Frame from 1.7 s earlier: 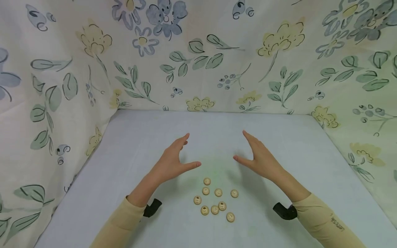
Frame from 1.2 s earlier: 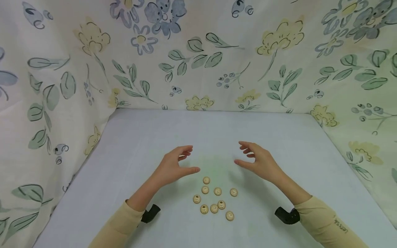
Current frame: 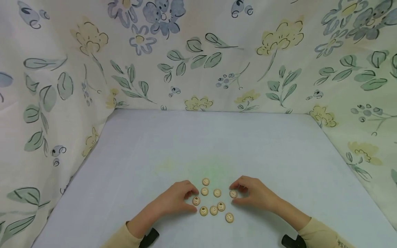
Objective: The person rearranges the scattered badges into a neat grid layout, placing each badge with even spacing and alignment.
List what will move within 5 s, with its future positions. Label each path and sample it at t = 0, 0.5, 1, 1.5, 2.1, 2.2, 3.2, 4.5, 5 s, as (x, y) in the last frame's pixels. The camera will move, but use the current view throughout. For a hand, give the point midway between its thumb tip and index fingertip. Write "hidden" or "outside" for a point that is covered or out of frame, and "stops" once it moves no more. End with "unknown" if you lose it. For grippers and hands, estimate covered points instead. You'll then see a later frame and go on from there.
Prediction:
round gold badge: (233, 194) (234, 194) (233, 194) (233, 195) (231, 186) (230, 184) (200, 141) (197, 136) (197, 136)
right hand: (232, 197) (233, 197) (233, 196) (233, 198) (231, 189) (230, 187) (199, 142) (196, 137) (197, 137)

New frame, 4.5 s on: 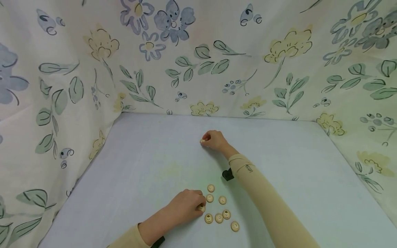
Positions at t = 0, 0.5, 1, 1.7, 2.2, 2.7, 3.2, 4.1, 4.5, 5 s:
right hand: (202, 142) (202, 142) (203, 142) (213, 141) (216, 161) (221, 185) (221, 201) stops

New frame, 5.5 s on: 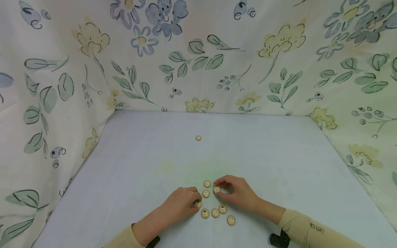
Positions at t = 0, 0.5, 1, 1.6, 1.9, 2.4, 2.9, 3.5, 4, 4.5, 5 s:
round gold badge: (216, 189) (219, 160) (218, 144) (215, 138) stops
right hand: (215, 190) (218, 160) (217, 143) (214, 138) (214, 138) (213, 139) (213, 138) (216, 140) (218, 151) (223, 168) (223, 201)

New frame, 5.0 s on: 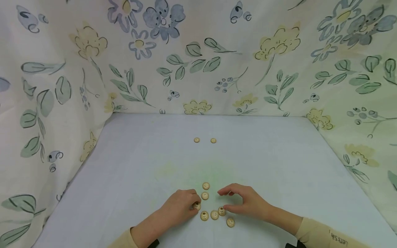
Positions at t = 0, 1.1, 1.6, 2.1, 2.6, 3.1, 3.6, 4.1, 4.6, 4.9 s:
round gold badge: (230, 222) (230, 222) (231, 222) (230, 222) (231, 200) (231, 164) (228, 144) (229, 140) stops
right hand: (222, 202) (227, 227) (228, 226) (227, 225) (229, 202) (229, 165) (225, 144) (227, 139) stops

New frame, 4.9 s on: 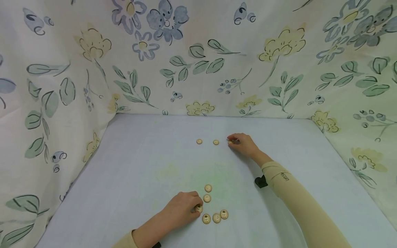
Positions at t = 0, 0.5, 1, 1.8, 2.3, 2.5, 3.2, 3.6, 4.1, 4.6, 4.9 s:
right hand: (228, 142) (228, 142) (229, 142) (231, 141) (231, 149) (230, 158) (228, 188) (228, 204) (225, 215) stops

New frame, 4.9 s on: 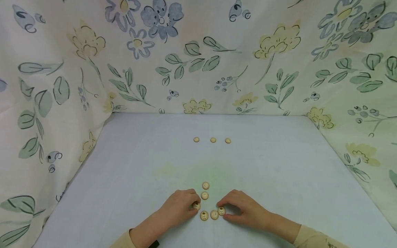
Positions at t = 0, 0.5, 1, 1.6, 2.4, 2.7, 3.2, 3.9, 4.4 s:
round gold badge with dark mark: (221, 211) (221, 211) (221, 211) (221, 198) (202, 162) (196, 155) stops
right hand: (221, 213) (219, 214) (219, 213) (220, 200) (201, 162) (195, 155) stops

